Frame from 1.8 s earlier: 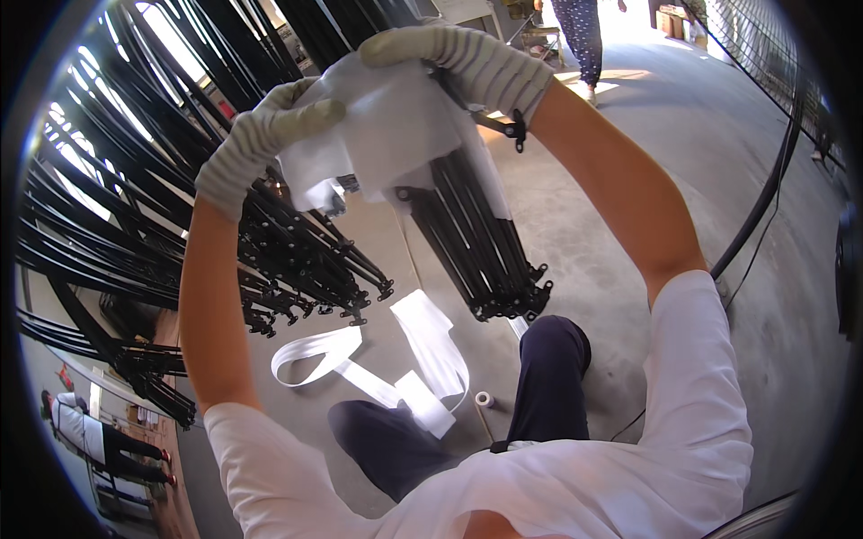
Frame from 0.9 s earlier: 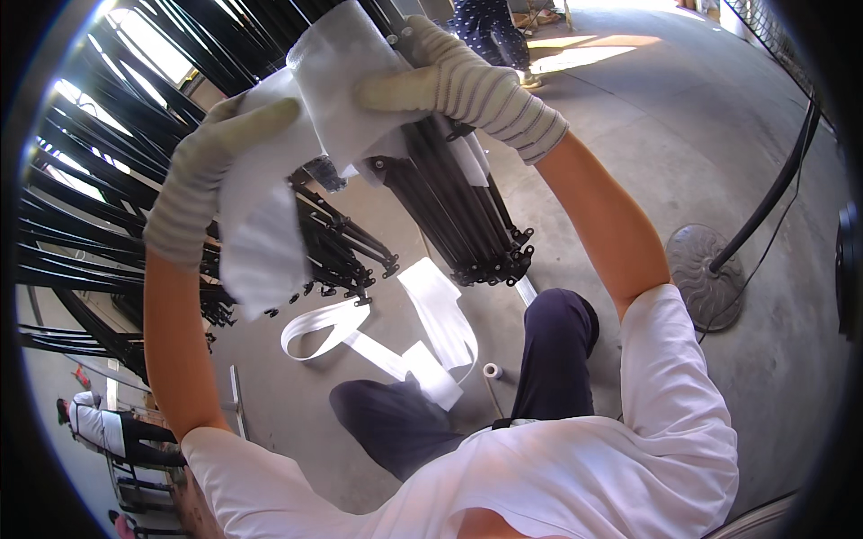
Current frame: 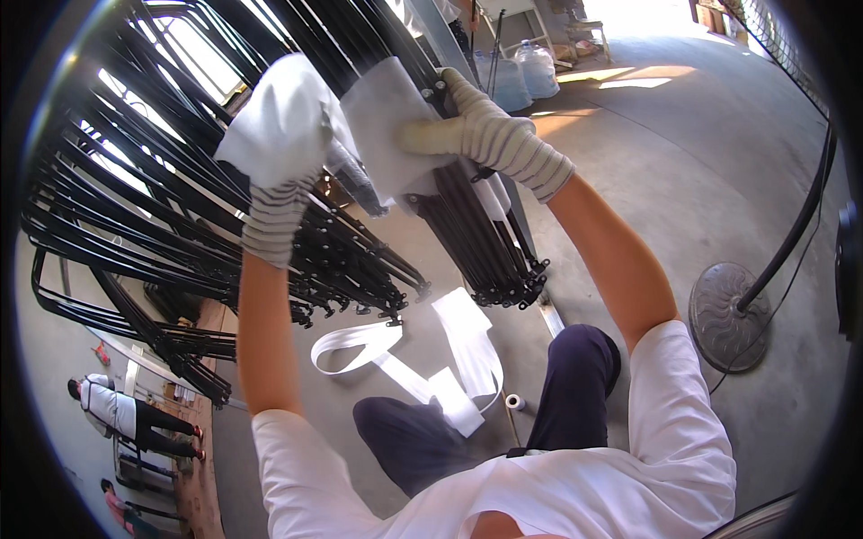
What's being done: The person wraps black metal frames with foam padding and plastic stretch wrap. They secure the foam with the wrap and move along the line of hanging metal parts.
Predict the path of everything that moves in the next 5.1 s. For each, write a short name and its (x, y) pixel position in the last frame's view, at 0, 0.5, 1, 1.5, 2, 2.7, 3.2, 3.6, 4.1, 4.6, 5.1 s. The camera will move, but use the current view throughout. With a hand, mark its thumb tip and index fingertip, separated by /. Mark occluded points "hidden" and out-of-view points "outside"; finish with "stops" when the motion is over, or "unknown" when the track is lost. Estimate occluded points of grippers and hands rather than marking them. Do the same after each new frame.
white foam padding strip: (330, 124) (321, 139) (386, 108) (542, 74) (455, 147) (479, 75) (461, 105) (453, 112) (452, 119) (433, 140) (419, 150)
left hand: (265, 125)/(299, 64) (170, 241)/(161, 216) (464, 35)/outside (479, 88)/(489, 2) (392, 126)/(350, 74) (425, 48)/(347, 19) (398, 65)/(431, 63) (384, 70)/(421, 67) (411, 72)/(438, 84) (395, 168)/(412, 175) (401, 184)/(408, 167)
right hand: (435, 70)/(412, 98) (412, 135)/(427, 106) (368, 145)/(375, 123) (475, 94)/(464, 90) (483, 113)/(512, 76) (567, 69)/(569, 64) (543, 104)/(536, 114) (502, 129)/(498, 137) (536, 77)/(540, 65) (442, 157)/(442, 80) (424, 174)/(395, 94)

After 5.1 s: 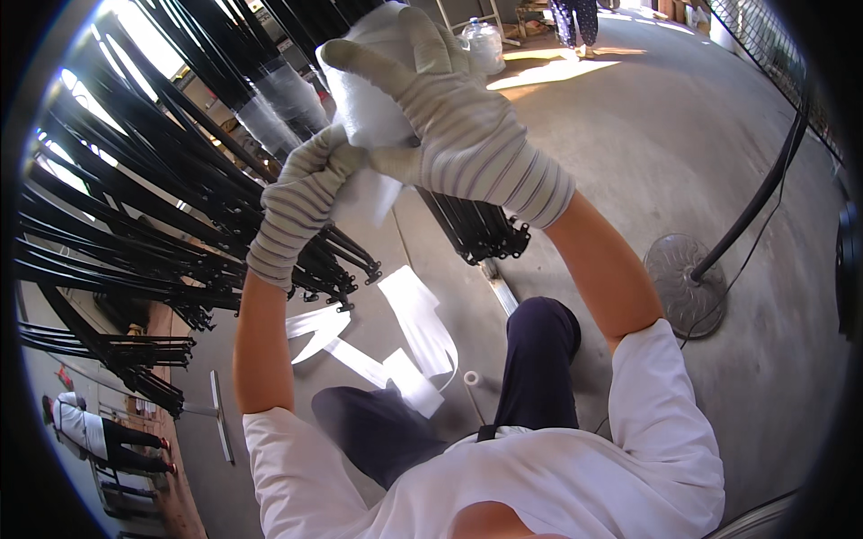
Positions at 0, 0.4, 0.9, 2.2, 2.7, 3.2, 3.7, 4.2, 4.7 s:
white foam padding strip: (371, 115) (368, 97) (387, 92) (461, 55) (379, 97) (361, 109) (362, 92) (355, 99) (375, 95)
left hand: (349, 154)/(357, 135) (331, 161)/(336, 141) (293, 77)/(323, 54) (333, 30)/(356, 20) (271, 55)/(313, 47) (341, 130)/(350, 121) (381, 126)/(361, 108) (262, 154)/(284, 149) (358, 125)/(383, 123)
right hand: (377, 140)/(350, 50) (402, 24)/(379, 16) (385, 52)/(381, 16) outside (410, 138)/(401, 124) (390, 135)/(392, 131) (334, 113)/(379, 32) (324, 42)/(346, 46) (439, 122)/(431, 73)

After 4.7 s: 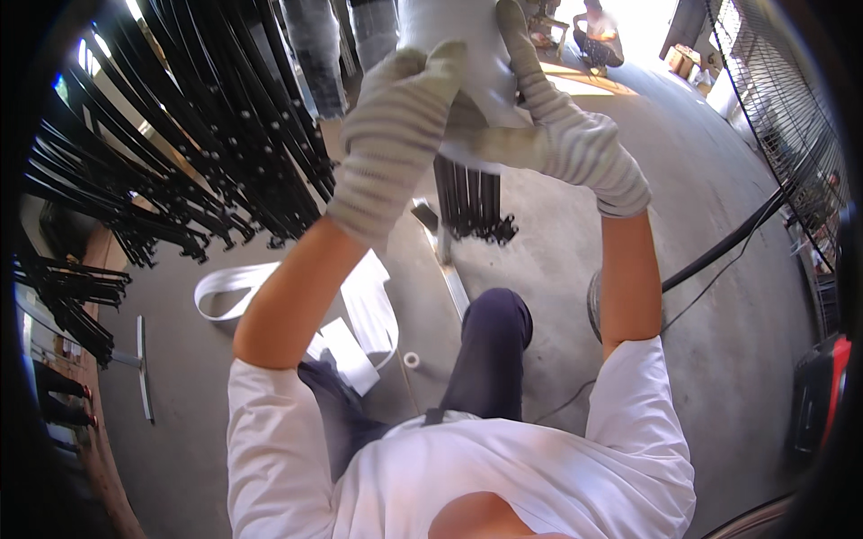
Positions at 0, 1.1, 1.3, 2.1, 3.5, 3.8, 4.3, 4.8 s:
white foam padding strip: (458, 40) hidden hidden hidden (460, 20) stops
roll of clear stretch wrap: (411, 360) (411, 360) (411, 360) (402, 307) (492, 43) (492, 50) (505, 51) (502, 63)
left hand: (426, 61)/(445, 71) (467, 95)/(457, 75) (454, 110)/(436, 86) (451, 130)/(407, 79) (479, 63)/(460, 42) (451, 64)/(433, 50) (474, 57)/(463, 35) (448, 53)/(451, 43)
right hand: (527, 89)/(508, 45) (586, 118)/(566, 82) (467, 264)/(464, 254) (400, 313)/(414, 296) (537, 62)/(491, 19) (507, 78)/(483, 25) (502, 85)/(485, 35) (502, 74)/(483, 36)

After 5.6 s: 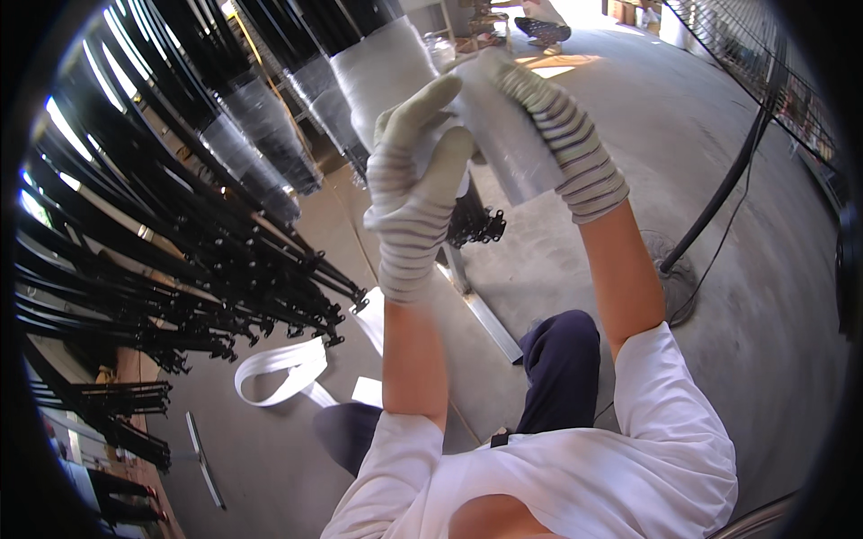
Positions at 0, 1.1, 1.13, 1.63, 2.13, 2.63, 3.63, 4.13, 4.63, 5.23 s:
roll of clear stretch wrap: (506, 132) (483, 149) (491, 150) (502, 139) (496, 150) (478, 163) (475, 145) (473, 153) (498, 136) (480, 103)
left hand: (460, 139)/(454, 89) (433, 118)/(418, 99) (434, 118)/(420, 98) (465, 140)/(446, 107) (461, 146)/(453, 142) (458, 190)/(449, 145) (447, 168)/(437, 143) (425, 152)/(429, 141) (385, 127)/(383, 120) (374, 139)/(373, 135)
right hand: (510, 67)/(477, 71) (457, 179)/(478, 91) (460, 176)/(479, 89) (477, 177)/(478, 88) (473, 179)/(466, 107) (467, 209)/(457, 117) (459, 179)/(454, 110) (452, 190)/(454, 119) (496, 134)/(472, 99) (491, 87)/(478, 77)

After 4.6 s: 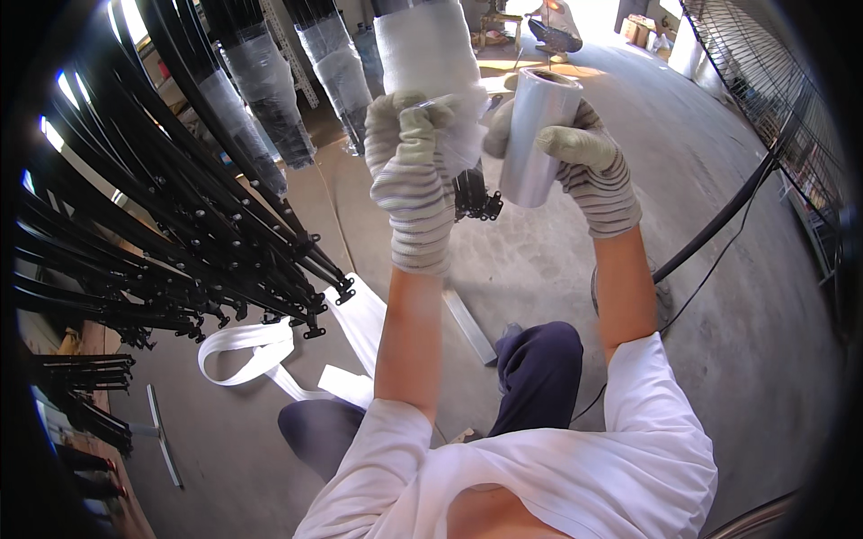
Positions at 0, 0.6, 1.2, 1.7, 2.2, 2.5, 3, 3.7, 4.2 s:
white foam padding strip: (429, 61) (429, 61) (429, 61) (429, 61) (436, 99) (451, 82) (436, 74) (433, 73) (435, 88)
roll of clear stretch wrap: (538, 139) (504, 100) (436, 92) (473, 101) (538, 120) (696, 220) (567, 77) (552, 49) (593, 57)
left hand: (417, 105)/(415, 97) (396, 117)/(395, 112) (337, 146)/(333, 134) (421, 176)/(409, 156) (449, 155)/(386, 78) (367, 99)/(440, 58) (412, 105)/(440, 76) (427, 106)/(460, 72) (463, 164)/(444, 101)
right hand: (542, 138)/(513, 95) (519, 85)/(505, 73) (441, 90)/(434, 86) (476, 96)/(470, 91) (532, 106)/(507, 91) (669, 207)/(675, 171) (522, 117)/(570, 40) (475, 49)/(569, 4) (572, 53)/(540, 6)

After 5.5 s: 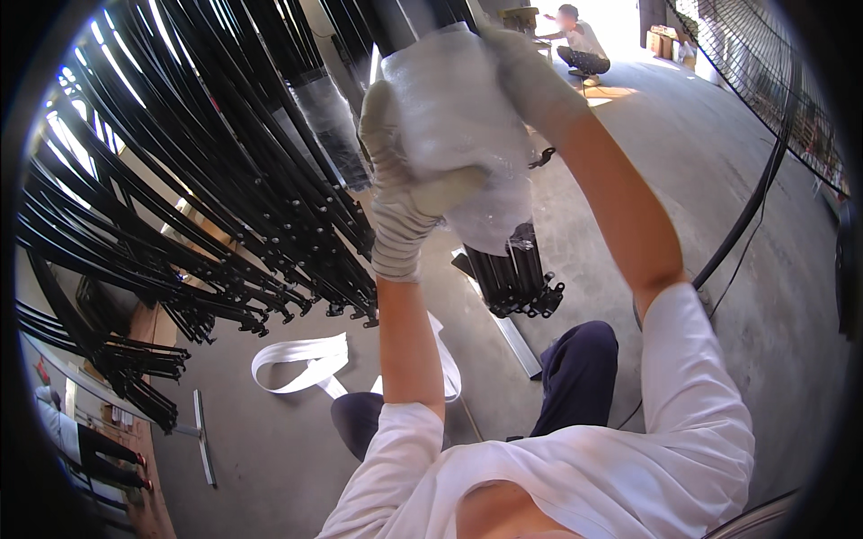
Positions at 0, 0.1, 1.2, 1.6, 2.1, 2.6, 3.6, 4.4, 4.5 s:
white foam padding strip: (461, 128) (472, 124) (466, 129) (463, 138) (488, 126) (463, 118) (515, 118) (472, 120) (474, 119)
right hand: (476, 98)/(484, 64) (459, 122)/(476, 67) (495, 175)/(515, 125) (519, 166)/(494, 149) (496, 151)/(555, 77) (459, 157)/(503, 81) (546, 192)/(556, 182) (529, 129)/(497, 115) (527, 128)/(498, 114)

